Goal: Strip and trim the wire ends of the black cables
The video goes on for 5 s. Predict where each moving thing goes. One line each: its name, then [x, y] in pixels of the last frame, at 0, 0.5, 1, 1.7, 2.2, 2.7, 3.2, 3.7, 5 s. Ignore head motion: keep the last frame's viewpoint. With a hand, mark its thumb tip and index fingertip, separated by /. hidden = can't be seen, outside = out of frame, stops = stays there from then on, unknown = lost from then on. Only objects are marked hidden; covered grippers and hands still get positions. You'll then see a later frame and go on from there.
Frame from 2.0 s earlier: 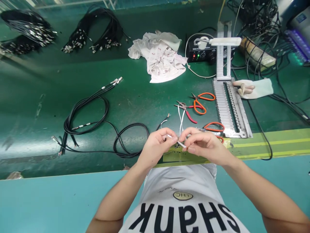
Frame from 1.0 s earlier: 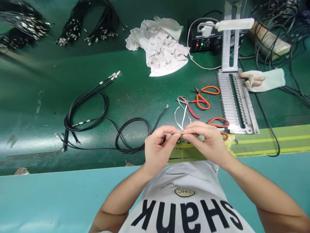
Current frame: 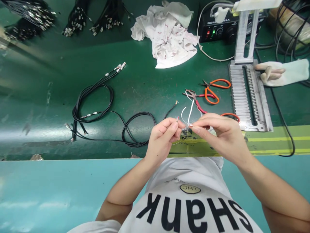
left hand: [179, 123]/[184, 128] [182, 128]/[185, 128] [183, 128]/[186, 120] [181, 128]/[182, 119] [182, 130]/[185, 121] [183, 130]/[186, 121] [183, 134]/[187, 127] [184, 130]/[183, 125] [179, 123]/[178, 124]
right hand: [194, 130]/[191, 132] [193, 129]/[191, 129] [193, 131]/[190, 133] [187, 128]/[185, 132] [186, 126]/[185, 131] [187, 127]/[186, 133] [189, 125]/[188, 130] [187, 128]/[183, 131] [184, 126]/[182, 126]

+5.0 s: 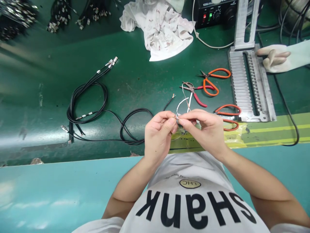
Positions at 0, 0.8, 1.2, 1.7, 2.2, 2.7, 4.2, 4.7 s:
left hand: [176, 118]/[175, 119] [174, 119]/[172, 121] [174, 118]/[174, 123] [176, 119]/[171, 119] [173, 118]/[171, 124] [173, 117]/[175, 122] [173, 118]/[171, 120] [174, 118]/[176, 125]
right hand: [181, 121]/[179, 121] [179, 117]/[177, 119] [176, 115]/[175, 119] [178, 115]/[177, 118] [173, 114]/[173, 117] [174, 115]/[174, 116] stops

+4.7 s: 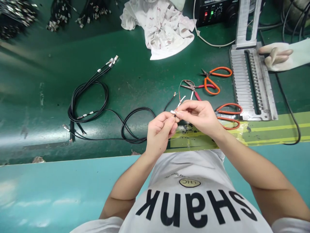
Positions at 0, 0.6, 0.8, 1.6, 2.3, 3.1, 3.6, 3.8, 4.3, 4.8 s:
white-backed copper foil tape strip: [184, 96] [183, 96] [183, 95] [183, 94] [187, 70] [185, 68] stops
orange-handled scissors: [226, 115] [226, 115] [226, 115] [226, 115] [226, 115] [226, 115] [221, 115] [218, 116] [217, 113] [219, 113]
left hand: [176, 116]/[177, 123] [176, 118]/[176, 122] [176, 117]/[178, 123] [177, 116]/[179, 121] [196, 136]/[203, 136] [192, 120]/[195, 118] [190, 121]/[192, 121] [195, 124]/[193, 125] [196, 127]/[195, 126] [190, 126]/[194, 124]
right hand: [176, 115]/[175, 115] [176, 116]/[176, 116] [176, 114]/[177, 115] [178, 113]/[177, 114] [188, 10]/[187, 6] [227, 97]/[223, 94] [230, 120]/[224, 113] [212, 124]/[212, 113] [199, 123]/[206, 115] [200, 123]/[208, 114]

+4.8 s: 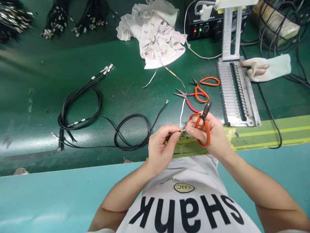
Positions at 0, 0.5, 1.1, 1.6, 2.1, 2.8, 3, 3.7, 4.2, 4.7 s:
orange-handled scissors: [201, 124] [199, 121] [198, 120] [197, 123] [199, 124] [191, 139] [193, 140] [194, 140] [198, 124] [200, 124]
left hand: [178, 135]/[182, 133] [179, 134]/[183, 135] [179, 133]/[181, 133] [181, 134]/[179, 133] [179, 132]/[178, 130] [177, 133]/[177, 129] [178, 133]/[178, 131] [175, 130]/[176, 131] [180, 133]/[178, 134] [180, 132]/[175, 132]
right hand: [186, 132]/[195, 123] [184, 132]/[193, 120] [183, 128]/[191, 119] [183, 133]/[191, 120] [184, 129]/[193, 121] [182, 145]/[196, 141] [180, 148]/[194, 146] [184, 146]/[201, 145] [180, 132]/[188, 126] [181, 132]/[189, 125]

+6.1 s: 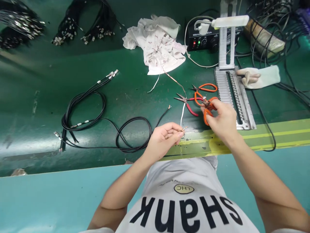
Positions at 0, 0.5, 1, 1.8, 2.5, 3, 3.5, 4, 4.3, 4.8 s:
orange-handled scissors: [207, 109] [205, 123] [203, 123] [195, 128] [187, 130] [188, 130] [188, 130] [188, 130] [189, 130] [204, 130]
left hand: [186, 134]/[183, 133] [182, 128]/[183, 128] [185, 127]/[181, 129] [181, 131]/[182, 120] [172, 125]/[173, 121] [174, 128]/[175, 123] [174, 127]/[175, 123] [174, 127]/[176, 123] [174, 127]/[175, 123] [174, 125]/[174, 119]
right hand: [205, 112]/[204, 109] [189, 127]/[194, 121] [184, 129]/[191, 123] [184, 130]/[186, 126] [183, 132]/[190, 129] [183, 132]/[191, 128] [187, 129]/[192, 127] [186, 130]/[192, 128] [185, 132]/[192, 129] [195, 125]/[193, 135]

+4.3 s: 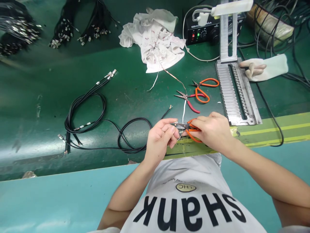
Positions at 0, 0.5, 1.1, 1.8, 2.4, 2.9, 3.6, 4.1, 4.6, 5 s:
orange-handled scissors: [190, 129] [206, 129] [200, 124] [210, 118] [204, 125] [211, 113] [212, 109] stops
left hand: [175, 126]/[176, 121] [175, 124]/[175, 118] [182, 131]/[174, 125] [178, 126]/[183, 129] [182, 130]/[184, 130] [180, 128]/[180, 129] [181, 130]/[181, 132] [179, 128]/[179, 130] [180, 131]/[182, 121] [180, 126]/[179, 126]
right hand: [187, 130]/[194, 127] [197, 124]/[195, 133] [182, 131]/[189, 125] [198, 112]/[196, 115] [182, 129]/[192, 125] [208, 117]/[212, 105] [184, 125]/[184, 127] [182, 126]/[182, 128] [181, 127]/[181, 129] [183, 127]/[183, 130]

